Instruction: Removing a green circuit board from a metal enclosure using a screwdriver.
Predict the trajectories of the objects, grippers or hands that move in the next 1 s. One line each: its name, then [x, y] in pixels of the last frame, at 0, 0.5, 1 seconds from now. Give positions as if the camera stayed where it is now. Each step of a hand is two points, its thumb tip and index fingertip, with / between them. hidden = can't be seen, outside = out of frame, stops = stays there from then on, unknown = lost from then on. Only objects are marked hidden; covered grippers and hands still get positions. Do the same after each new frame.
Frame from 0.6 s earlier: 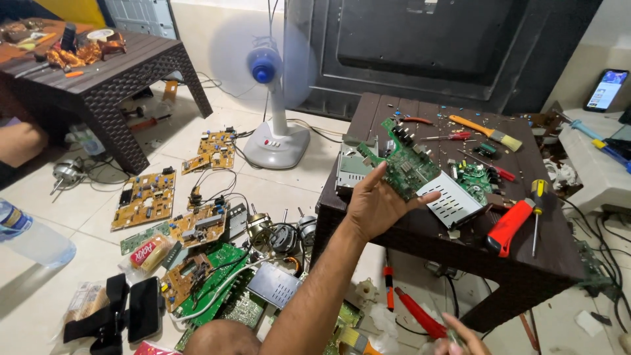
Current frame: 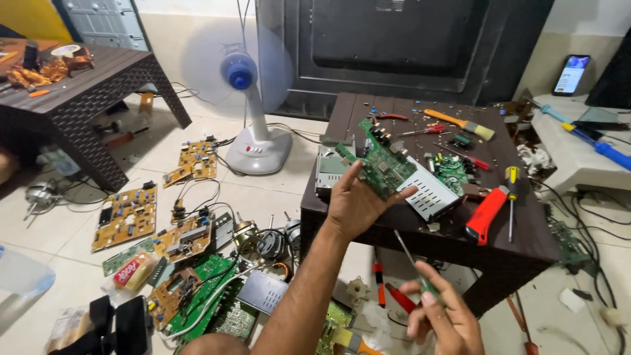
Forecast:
green-handled screwdriver: [418, 270] [415, 214] [434, 258]
right hand: [428, 301]/[420, 268] [413, 231]/[415, 207] [437, 274]/[429, 251]

